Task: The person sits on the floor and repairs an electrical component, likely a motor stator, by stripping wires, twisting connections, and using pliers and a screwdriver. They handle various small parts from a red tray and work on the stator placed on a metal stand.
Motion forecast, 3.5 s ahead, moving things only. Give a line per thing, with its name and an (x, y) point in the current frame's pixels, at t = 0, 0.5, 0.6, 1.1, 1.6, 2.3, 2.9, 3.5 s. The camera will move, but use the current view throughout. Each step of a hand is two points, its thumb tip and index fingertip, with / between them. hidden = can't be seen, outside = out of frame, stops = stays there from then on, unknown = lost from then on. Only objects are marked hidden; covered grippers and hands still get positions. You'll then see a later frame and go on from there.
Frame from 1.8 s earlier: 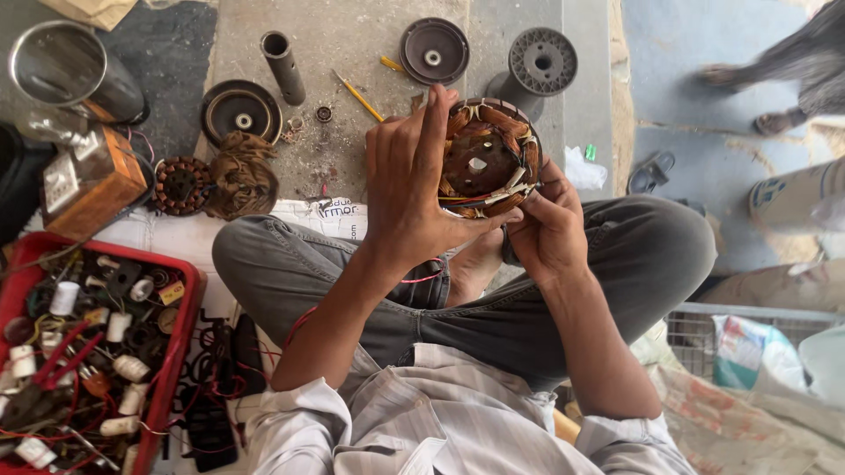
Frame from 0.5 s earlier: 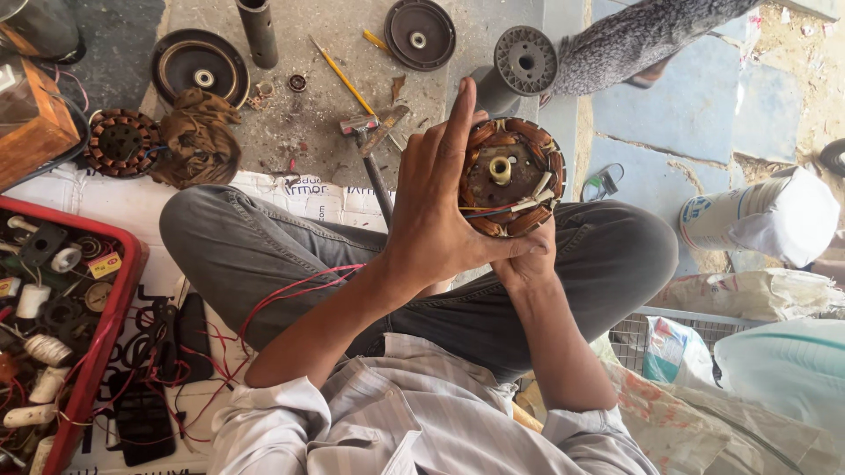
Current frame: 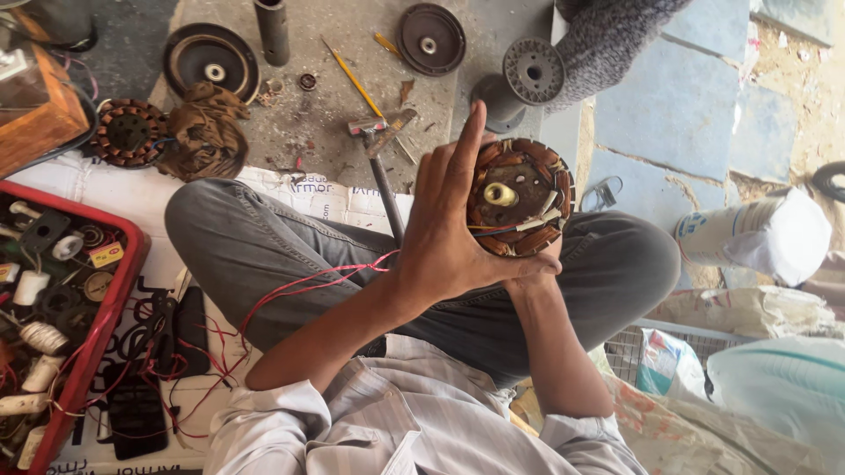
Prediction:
copper-wound motor stator with shaft: (512, 197) (510, 203) (510, 204) (513, 202) (526, 196) (526, 196) (515, 190) (630, 250)
left hand: (555, 281)/(469, 112) (552, 287)/(458, 117) (552, 282)/(457, 117) (558, 279)/(467, 121) (554, 282)/(462, 127) (557, 278)/(456, 129) (546, 271)/(438, 138) (543, 291)/(545, 195)
right hand: (548, 183)/(516, 156) (543, 191)/(518, 162) (539, 190)/(515, 161) (552, 186)/(512, 158) (565, 190)/(523, 156) (559, 188)/(521, 158) (557, 203)/(514, 158) (653, 237)/(646, 237)

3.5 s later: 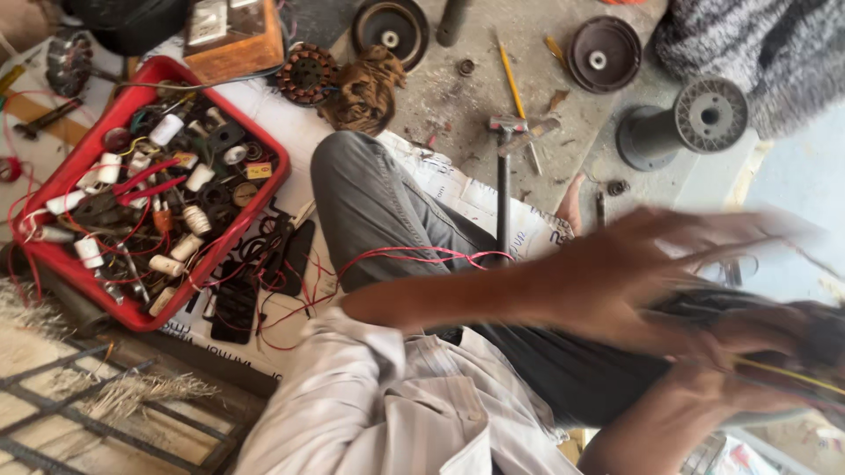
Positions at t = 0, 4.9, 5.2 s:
copper-wound motor stator with shaft: (790, 363) outside outside
hammer with dark metal handle: (504, 178) (546, 206) (610, 237)
flat rusty metal blade: (531, 133) (575, 167) (640, 204)
left hand: (679, 361)/(739, 265) (558, 176)/(556, 161) (632, 207)/(630, 193)
right hand: (830, 362)/(821, 358) outside outside

